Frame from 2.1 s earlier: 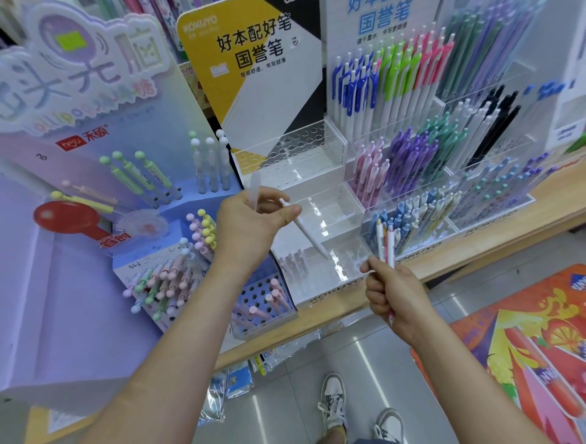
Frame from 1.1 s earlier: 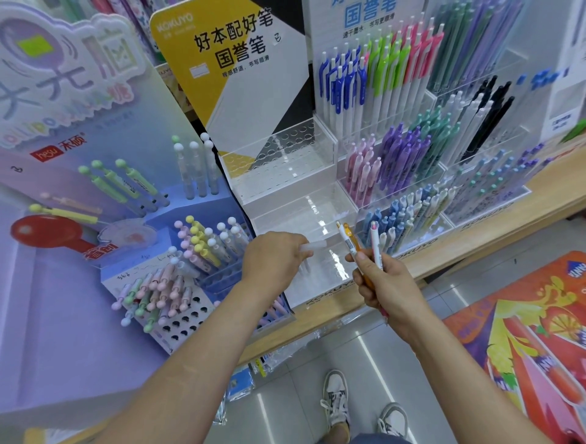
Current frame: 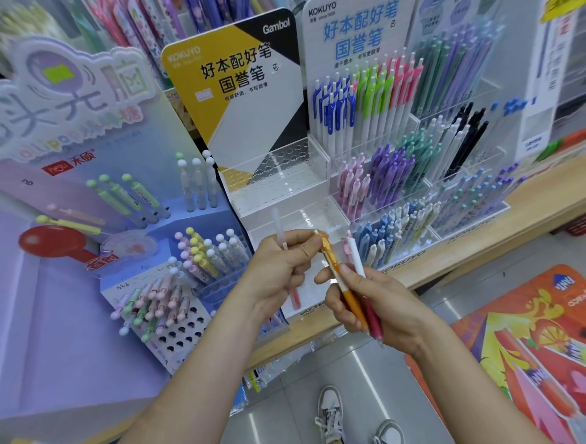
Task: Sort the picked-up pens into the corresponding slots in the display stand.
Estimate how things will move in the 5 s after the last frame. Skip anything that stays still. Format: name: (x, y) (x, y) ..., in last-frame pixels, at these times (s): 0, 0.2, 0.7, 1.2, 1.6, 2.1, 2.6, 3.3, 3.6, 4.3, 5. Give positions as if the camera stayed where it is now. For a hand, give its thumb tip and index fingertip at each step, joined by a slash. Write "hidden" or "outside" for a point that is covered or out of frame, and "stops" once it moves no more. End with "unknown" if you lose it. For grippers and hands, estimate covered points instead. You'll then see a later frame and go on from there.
translucent pen with coral tip: (287, 256) (306, 246) (416, 169) outside outside outside outside outside stops
orange and white pen: (342, 279) (342, 254) (473, 203) outside outside outside outside outside outside outside outside
pink and white pen: (363, 284) (368, 264) (503, 224) outside outside outside outside outside outside outside outside
left hand: (320, 238)/(324, 237) (299, 209)/(314, 210) (435, 179)/(429, 173) outside outside outside outside outside outside outside outside
right hand: (335, 267)/(315, 279) (336, 257)/(325, 266) (439, 222)/(446, 239) outside outside outside outside outside outside outside outside

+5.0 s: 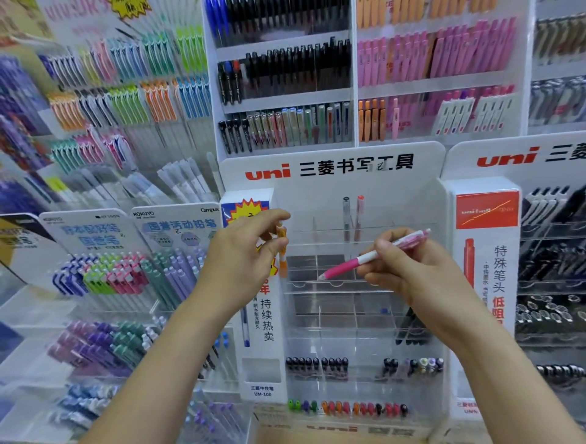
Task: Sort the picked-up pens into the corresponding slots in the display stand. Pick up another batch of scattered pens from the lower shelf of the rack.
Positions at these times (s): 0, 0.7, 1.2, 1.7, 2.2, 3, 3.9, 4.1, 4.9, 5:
orange and white pen: (282, 251) (285, 278) (289, 287) hidden hidden hidden hidden hidden hidden hidden
pink and white pen: (374, 255) (369, 235) (354, 232) (334, 245) (322, 257) (323, 276) hidden hidden hidden hidden
left hand: (283, 238)/(288, 212) (290, 264)/(293, 254) (294, 261)/(299, 253) (344, 239)/(344, 218) (334, 241)/(333, 238) (337, 255)/(335, 252) outside outside (370, 422)/(361, 405) (370, 419)/(363, 402)
right hand: (377, 242)/(372, 247) (376, 217)/(384, 198) (352, 222)/(359, 204) (319, 256)/(322, 210) (348, 266)/(344, 268) (382, 285)/(368, 272) outside outside (370, 443)/(395, 430) (372, 440)/(396, 426)

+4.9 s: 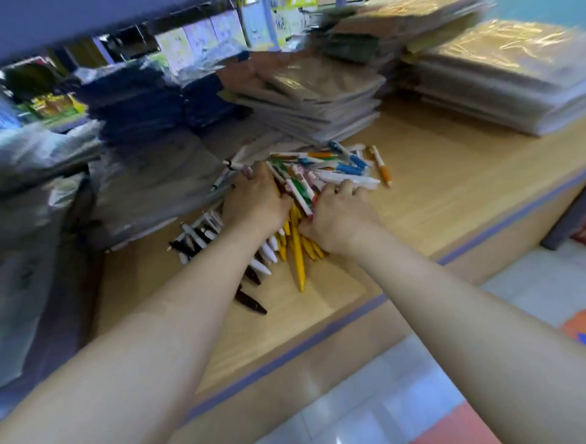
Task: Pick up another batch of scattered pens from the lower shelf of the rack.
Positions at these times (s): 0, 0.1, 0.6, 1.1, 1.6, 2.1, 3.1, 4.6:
bunch of yellow pens: (311, 245) (311, 245) (371, 221) (377, 234) (387, 232) (376, 205) (361, 217) (531, 123)
small bunch of yellow and white pens: (295, 247) (295, 247) (295, 247) (275, 211) (283, 228) (264, 228) (309, 255) (510, 151)
pink and white pen: hidden hidden hidden hidden hidden hidden (303, 171) (495, 38)
left hand: (286, 188)/(264, 176) (285, 188)/(266, 174) (255, 180)/(260, 165) (320, 221)/(291, 205) (317, 227)/(309, 192) (281, 191)/(285, 180) (336, 230)/(317, 205) outside/(549, 86)
right hand: (299, 219)/(330, 185) (301, 215)/(329, 180) (324, 203)/(335, 205) (313, 209)/(331, 202) (343, 215)/(356, 216) (379, 224)/(398, 226) (330, 173)/(317, 189) (512, 119)/(522, 98)

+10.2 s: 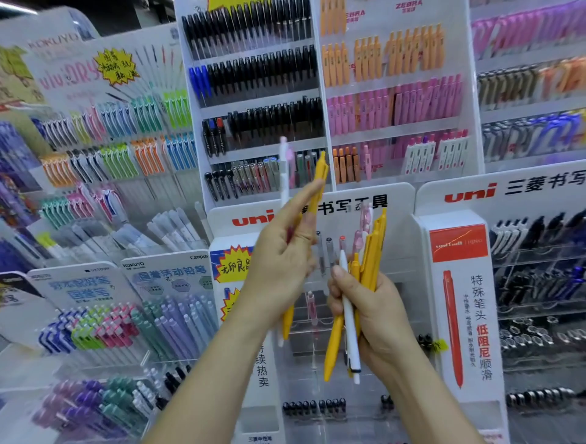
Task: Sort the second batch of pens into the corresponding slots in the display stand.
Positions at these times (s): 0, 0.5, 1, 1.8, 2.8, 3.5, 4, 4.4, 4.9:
bunch of yellow pens: (359, 284) (383, 296) (403, 307) (409, 301) (379, 293) (385, 330) (392, 336) (394, 340) (364, 312)
small bunch of yellow and white pens: (302, 238) (351, 272) (379, 279) (308, 210) (345, 310) hidden hidden hidden hidden
pink and white pen: (285, 179) (329, 212) (363, 217) (303, 195) (335, 272) (330, 314) (292, 255) (319, 289) (328, 287)
pink and white pen: (365, 224) (365, 226) (394, 237) (404, 234) (397, 232) (397, 259) (404, 265) (406, 268) (375, 241)
pink and white pen: (358, 245) hidden hidden hidden (384, 257) hidden hidden hidden hidden
left hand: (314, 211)/(322, 178) (348, 236)/(367, 236) (377, 245)/(392, 233) (302, 211)/(305, 228) (341, 293)/(357, 267) (338, 325)/(336, 315) (306, 258)/(287, 243) (329, 290)/(317, 297) (333, 296)/(334, 284)
right hand: (328, 269)/(336, 280) (341, 312)/(342, 293) (361, 321)/(370, 313) (382, 336)/(376, 311) (346, 296)/(344, 276) (352, 332)/(362, 309) (362, 340)/(368, 318) (365, 342)/(372, 319) (336, 308)/(343, 285)

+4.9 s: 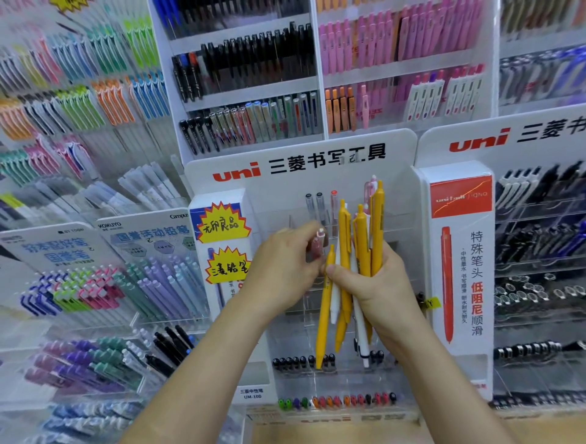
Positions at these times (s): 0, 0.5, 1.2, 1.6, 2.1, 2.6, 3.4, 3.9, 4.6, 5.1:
bunch of yellow pens: (355, 270) (375, 279) (368, 290) (352, 307) (360, 310) (419, 319) (403, 319) (392, 314) (376, 321) (395, 336)
pink and white pen: (317, 244) (306, 255) (309, 275) stops
pink and white pen: (370, 195) (390, 206) (379, 219) (350, 234) (343, 232) (308, 216) (317, 254) (318, 271) stops
pink and white pen: hidden hidden hidden hidden (350, 255) (408, 264) (394, 262) (387, 257) (353, 266) (331, 202)
left hand: (324, 255)/(324, 242) (327, 252)/(308, 255) (319, 251)/(318, 254) (335, 206)/(345, 206) (342, 188)/(342, 190) (301, 181)/(296, 159) (326, 240)/(325, 224) (327, 250)/(327, 255) (349, 237)/(360, 226) (307, 171)/(303, 144)
right hand: (326, 267)/(333, 243) (344, 271)/(354, 254) (337, 289)/(347, 272) (322, 318)/(326, 285) (335, 324)/(324, 284) (399, 332)/(373, 282) (382, 322)/(371, 301) (372, 315)/(352, 277) (350, 339)/(342, 301) (378, 352)/(348, 304)

